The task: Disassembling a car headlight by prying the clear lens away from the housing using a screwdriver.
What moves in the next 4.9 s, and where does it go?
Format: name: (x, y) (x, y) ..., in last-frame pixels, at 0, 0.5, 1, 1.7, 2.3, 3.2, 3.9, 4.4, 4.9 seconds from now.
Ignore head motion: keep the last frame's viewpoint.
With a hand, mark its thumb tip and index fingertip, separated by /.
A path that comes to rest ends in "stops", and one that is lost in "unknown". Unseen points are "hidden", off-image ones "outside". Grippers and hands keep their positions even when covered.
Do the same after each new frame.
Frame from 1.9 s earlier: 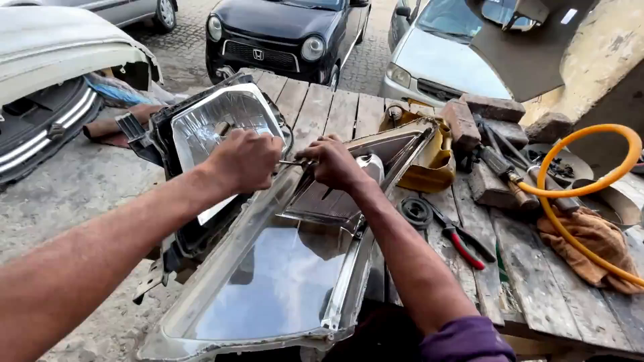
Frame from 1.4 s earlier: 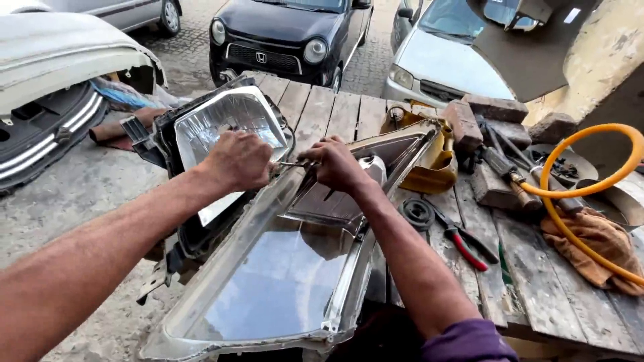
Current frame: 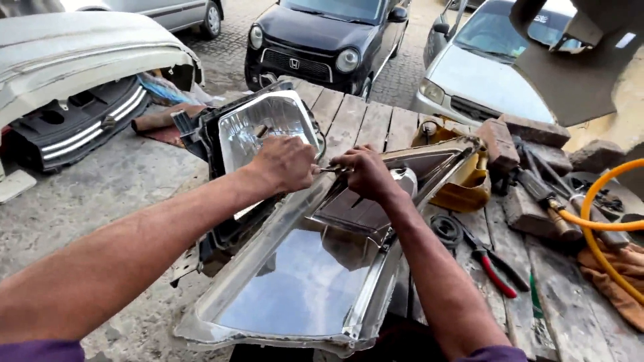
clear headlight lens: (312, 253) (308, 254) (316, 256) (312, 255) (312, 249) (330, 245) (337, 239) (339, 234) (345, 236)
red-handled screwdriver: (322, 169) (322, 169) (323, 169) (315, 170) (311, 162) (303, 167) (302, 169) (300, 171) (314, 158)
left hand: (312, 168)/(296, 173) (297, 167)/(295, 177) (301, 169)/(297, 170) (308, 176)/(290, 172) (312, 175)/(296, 188) (317, 177)/(299, 183) (312, 179)/(294, 187) (310, 181)/(297, 188) (318, 169)/(301, 178)
right hand: (337, 182)/(327, 164) (336, 181)/(326, 164) (336, 181)/(327, 166) (336, 181)/(326, 164) (334, 182)/(332, 147) (327, 177)/(336, 172) (453, 89)/(455, 94) (448, 143)/(448, 149) (488, 95)/(490, 96)

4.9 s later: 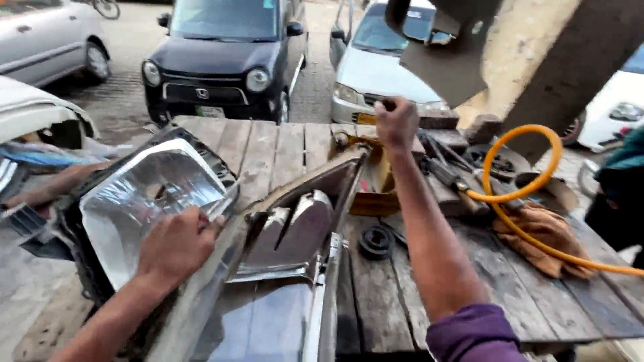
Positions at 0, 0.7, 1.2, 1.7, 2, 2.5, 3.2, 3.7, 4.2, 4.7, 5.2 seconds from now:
clear headlight lens: (270, 290) (267, 313) (267, 313) (274, 299) (293, 289) (300, 294) (298, 296) (302, 298) (302, 296) (302, 297) (307, 279)
red-handled screwdriver: (213, 213) (288, 220) (417, 164) (415, 131) (381, 131) (370, 138) (372, 139) (375, 141) (377, 141) (371, 145) (368, 155)
left hand: (220, 225)/(205, 239) (311, 240)/(294, 187) (133, 358)/(139, 309) (334, 188)/(319, 151) (377, 166)/(370, 138) (375, 160)/(379, 147) (380, 159)/(386, 149) (380, 164)/(387, 155) (381, 163)/(386, 155) (377, 164)/(384, 159) (368, 184)/(375, 180)
right hand: (375, 103)/(377, 103) (315, 223)/(291, 194) (406, 167)/(429, 143) (406, 139)/(434, 94) (377, 134)/(380, 103) (370, 143)/(364, 119) (372, 143)/(366, 121) (373, 147)/(367, 125) (374, 147)/(370, 125) (371, 152)/(366, 127) (351, 153)/(347, 150)

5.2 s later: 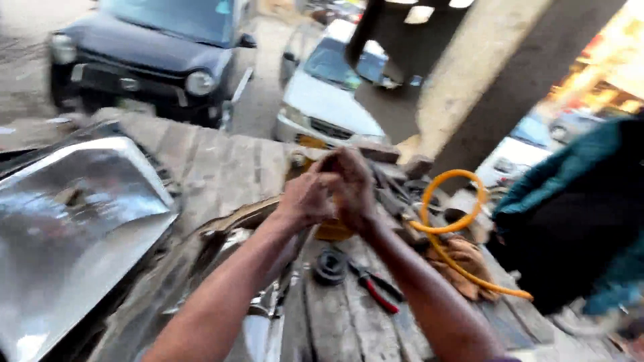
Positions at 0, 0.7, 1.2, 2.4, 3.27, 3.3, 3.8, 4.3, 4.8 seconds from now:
clear headlight lens: (252, 302) (241, 320) (242, 316) (238, 324) (236, 298) (237, 295) (234, 293) (238, 278) (236, 280)
red-handled screwdriver: (336, 175) (330, 189) hidden hidden hidden hidden hidden (337, 200) (334, 201)
left hand: (328, 203)/(334, 199) (332, 201)/(324, 195) (331, 200)/(326, 195) (328, 203)/(327, 193) (331, 206)/(325, 191) (331, 206)/(324, 192) (333, 205)/(324, 199) stops
right hand: (321, 172)/(316, 167) (315, 160)/(329, 178) (320, 185)/(341, 193) (328, 193)/(332, 189) (330, 187)/(333, 181) (332, 190)/(334, 183) (331, 183)/(332, 180) stops

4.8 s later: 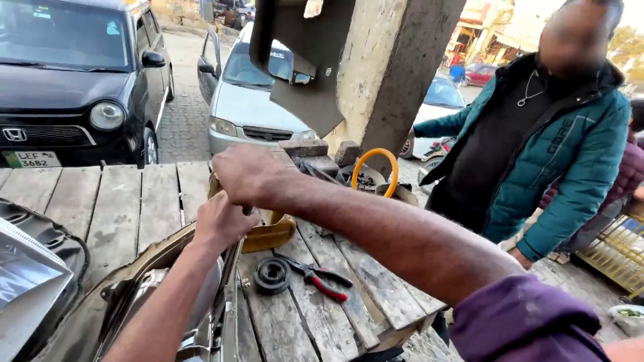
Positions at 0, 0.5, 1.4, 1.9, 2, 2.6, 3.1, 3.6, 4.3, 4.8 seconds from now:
clear headlight lens: (171, 317) (172, 358) outside outside outside outside outside outside (180, 357) outside
red-handled screwdriver: (248, 208) hidden hidden (248, 211) (249, 210) (245, 208) (265, 164) (250, 186) (261, 167) (247, 172)
left hand: (257, 213)/(244, 208) (260, 211)/(248, 210) (261, 213)/(245, 203) (264, 215)/(253, 200) (263, 214)/(250, 202) (263, 213)/(254, 200) (262, 211)/(252, 199) (250, 208)/(252, 208) (262, 208)/(247, 190) (256, 212)/(250, 204)
right hand: (237, 189)/(237, 188) (238, 200)/(237, 192) (238, 193)/(241, 191) (245, 195)/(253, 199) (248, 192)/(258, 197) (241, 201)/(247, 201) (268, 175)/(257, 165) (244, 195)/(265, 197) (252, 180)/(258, 174) (236, 175)/(244, 192)

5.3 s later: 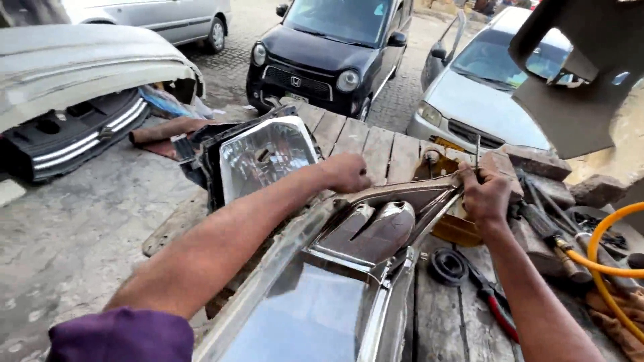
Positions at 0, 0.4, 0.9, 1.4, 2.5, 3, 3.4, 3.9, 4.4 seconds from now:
clear headlight lens: (327, 282) (322, 281) (329, 279) (342, 281) (341, 279) (340, 279) (344, 292) (337, 281) (358, 272)
red-handled screwdriver: (478, 169) (427, 193) (360, 224) (327, 269) (403, 191) (398, 186) (357, 276) (351, 270) (358, 265)
chrome headlight trim insert: (370, 231) (370, 231) (370, 231) (356, 228) (364, 224) (362, 226) (359, 231) (362, 228) (364, 216)
left hand: (372, 185)/(361, 186) (363, 197)/(358, 205) (361, 193)/(355, 203) (359, 192)/(343, 205) (365, 185)/(342, 197) (351, 184)/(334, 197) (348, 184)/(335, 191) (347, 188)/(333, 198) (348, 179)/(333, 190)
right hand: (462, 166)/(460, 180) (389, 193)/(396, 184) (360, 236)/(354, 204) (338, 269)/(326, 232) (384, 220)/(397, 194) (385, 218)/(396, 188) (378, 281)/(376, 263) (379, 264)/(369, 258) (375, 252)/(377, 253)

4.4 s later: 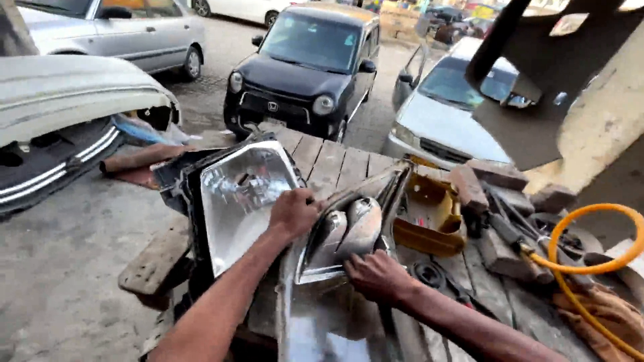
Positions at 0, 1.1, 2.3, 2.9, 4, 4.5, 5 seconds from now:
clear headlight lens: (342, 292) (352, 307) (344, 292) (342, 275) (334, 283) (339, 273) (333, 270)
red-handled screwdriver: (342, 285) (342, 257) hidden (358, 158) (348, 167) (363, 164) hidden
chrome headlight trim insert: (344, 236) (341, 274) (409, 170) (341, 131) (328, 168) stops
left hand: (327, 201)/(314, 212) (330, 201)/(315, 212) (324, 217)/(313, 206) (321, 218)/(319, 213) (314, 221)/(316, 214) (314, 219)/(316, 211) (312, 207)/(316, 203)
right hand: (358, 270)/(359, 272) (342, 265)/(343, 236) (430, 226)/(442, 217) (350, 128)/(359, 132) (364, 163)/(355, 167) (360, 142)/(361, 145) (365, 162)/(365, 166)

